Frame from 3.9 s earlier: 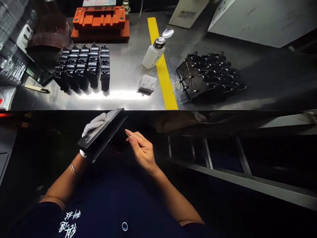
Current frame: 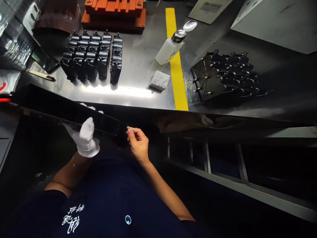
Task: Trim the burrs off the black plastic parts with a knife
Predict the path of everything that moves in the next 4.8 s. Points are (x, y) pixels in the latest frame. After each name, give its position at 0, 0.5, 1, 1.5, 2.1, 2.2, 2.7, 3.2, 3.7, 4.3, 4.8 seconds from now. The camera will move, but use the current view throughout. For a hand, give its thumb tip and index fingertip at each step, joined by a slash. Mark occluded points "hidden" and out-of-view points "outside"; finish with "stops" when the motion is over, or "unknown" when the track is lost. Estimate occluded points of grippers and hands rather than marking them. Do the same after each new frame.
black plastic housing: hidden (110, 119) (112, 141) (111, 153) (119, 145) (118, 146) (123, 131) (125, 135) (122, 133) (129, 147) (122, 146)
slim craft knife: (130, 129) (132, 139) (151, 123) (157, 123) (151, 127) (154, 131) (150, 132) (159, 135) (148, 140) (148, 137) (147, 144)
right hand: (128, 129)/(125, 129) (128, 140)/(123, 138) (142, 122)/(139, 120) (139, 133)/(138, 130) (140, 122)/(133, 123) (138, 124)/(133, 127) (136, 137)/(146, 137) (136, 148)/(152, 145) (139, 144)/(149, 145) (145, 137)/(146, 145) (136, 164)/(143, 147)

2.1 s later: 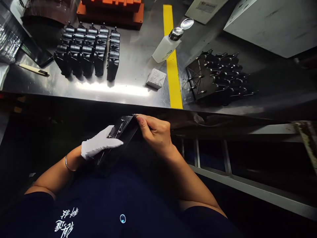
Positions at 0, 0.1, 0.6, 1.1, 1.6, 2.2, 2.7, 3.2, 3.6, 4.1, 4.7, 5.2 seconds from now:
black plastic housing: (117, 142) (115, 144) (121, 129) (122, 133) (119, 131) (127, 145) (120, 144) (118, 142) (119, 142) (111, 121) (111, 127) (112, 140)
slim craft knife: (149, 124) (152, 128) (148, 130) (157, 132) (145, 138) (145, 134) (145, 141) (150, 136) (150, 138) (143, 132) (136, 126) (136, 120)
left hand: (122, 142)/(122, 132) (123, 143)/(123, 133) (120, 141)/(112, 119) (118, 148)/(114, 122) (120, 142)/(113, 124) (115, 146)/(124, 137) (116, 144)/(120, 132) (118, 142)/(120, 134) (119, 147)/(122, 131) (111, 121)/(111, 115) (109, 124)/(115, 121) (110, 132)/(114, 131)
right hand: (138, 119)/(131, 121) (136, 122)/(130, 125) (134, 135)/(144, 134) (134, 145)/(149, 142) (137, 142)/(146, 142) (142, 134)/(143, 142) (134, 162)/(141, 145) (132, 155)/(142, 144) (138, 152)/(141, 147) (134, 125)/(133, 130) (133, 127)/(132, 129) (135, 119)/(133, 122)

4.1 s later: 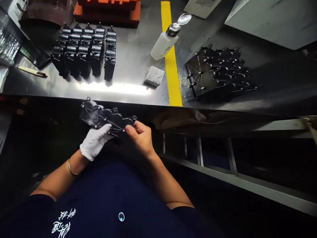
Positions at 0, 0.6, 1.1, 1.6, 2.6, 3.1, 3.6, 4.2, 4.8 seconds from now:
black plastic housing: (108, 120) (108, 127) (109, 139) (106, 127) (107, 129) (110, 132) (114, 147) (104, 124) (101, 127)
slim craft knife: (140, 130) (133, 124) (133, 119) (133, 129) (142, 145) (141, 141) (152, 128) (145, 133) (136, 126)
left hand: (108, 121)/(108, 114) (107, 124)/(113, 121) (108, 131)/(111, 130) (105, 126)/(109, 123) (110, 139)/(115, 126) (111, 134)/(115, 126) unknown
right hand: (131, 124)/(130, 129) (130, 126)/(129, 128) (132, 118)/(131, 121) (129, 129)/(128, 131) (123, 167)/(139, 156) (126, 151)/(136, 147) (138, 140)/(140, 114) (133, 134)/(127, 131) (130, 129)/(130, 130)

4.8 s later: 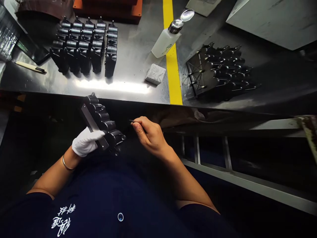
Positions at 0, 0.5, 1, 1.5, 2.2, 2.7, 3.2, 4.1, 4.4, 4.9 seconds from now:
black plastic housing: (102, 124) (105, 128) (107, 127) (111, 132) (103, 123) (107, 124) (108, 125) (107, 127) (109, 133) (93, 120)
slim craft knife: (138, 123) (137, 138) (136, 133) (147, 123) (133, 118) (129, 126) (131, 131) (132, 131) (138, 120) (130, 132)
left hand: (105, 132)/(110, 122) (109, 135)/(115, 123) (110, 130)/(115, 125) (108, 128)/(111, 125) (99, 121)/(100, 119) (106, 125)/(112, 121) (105, 124)/(110, 119) (108, 127)/(112, 125) (112, 134)/(112, 134) (111, 130)/(105, 115)
right hand: (131, 127)/(131, 128) (121, 153)/(134, 143) (123, 139)/(134, 138) (130, 127)/(134, 131) (134, 116)/(123, 124) (126, 123)/(122, 132) (130, 133)/(123, 133) (130, 131)/(124, 130) (137, 118)/(129, 121) (127, 132)/(125, 141)

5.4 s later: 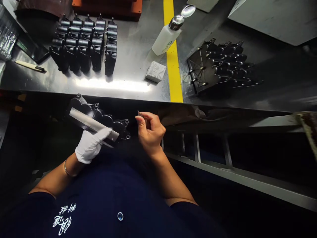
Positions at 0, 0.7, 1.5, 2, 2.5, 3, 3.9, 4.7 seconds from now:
black plastic housing: (98, 120) (94, 119) (107, 127) (105, 125) (107, 126) (115, 128) (113, 140) (114, 141)
slim craft knife: (141, 116) (142, 136) (149, 133) (149, 131) (145, 134) (145, 128) (137, 130) (130, 132)
left hand: (112, 128)/(108, 123) (113, 128)/(109, 128) (117, 131)/(119, 127) (112, 127)/(115, 125) (114, 128)/(116, 124) (114, 121)/(114, 133) (117, 125)/(110, 133) (115, 125)/(107, 135)
right hand: (136, 119)/(137, 117) (126, 134)/(127, 140) (128, 140)/(137, 145) (129, 140)/(136, 144) (129, 148)/(141, 151) (129, 138)/(122, 131) (124, 128)/(120, 131) (127, 130)/(125, 138)

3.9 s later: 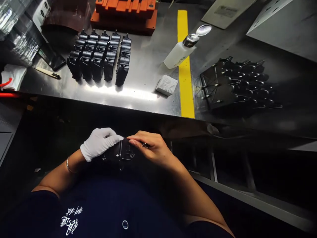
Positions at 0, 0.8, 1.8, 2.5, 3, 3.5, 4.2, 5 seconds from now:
black plastic housing: (119, 151) (119, 152) (119, 153) (119, 154) (120, 149) (116, 144) (118, 145) (122, 147)
slim craft knife: (144, 144) (136, 145) (137, 149) (142, 156) (139, 149) (137, 139) (138, 145) (139, 151)
left hand: (124, 137)/(116, 143) (122, 136)/(113, 144) (122, 136)/(113, 143) (123, 141)/(115, 146) (122, 132)/(115, 141) (120, 125)/(114, 138) (121, 125)/(114, 138) (123, 129)/(117, 135)
right hand: (131, 141)/(127, 142) (134, 143)/(131, 151) (137, 149)/(132, 155) (138, 165)/(139, 164) (129, 156)/(141, 158) (139, 141)/(135, 143) (137, 145)/(133, 149) (131, 163)/(140, 162)

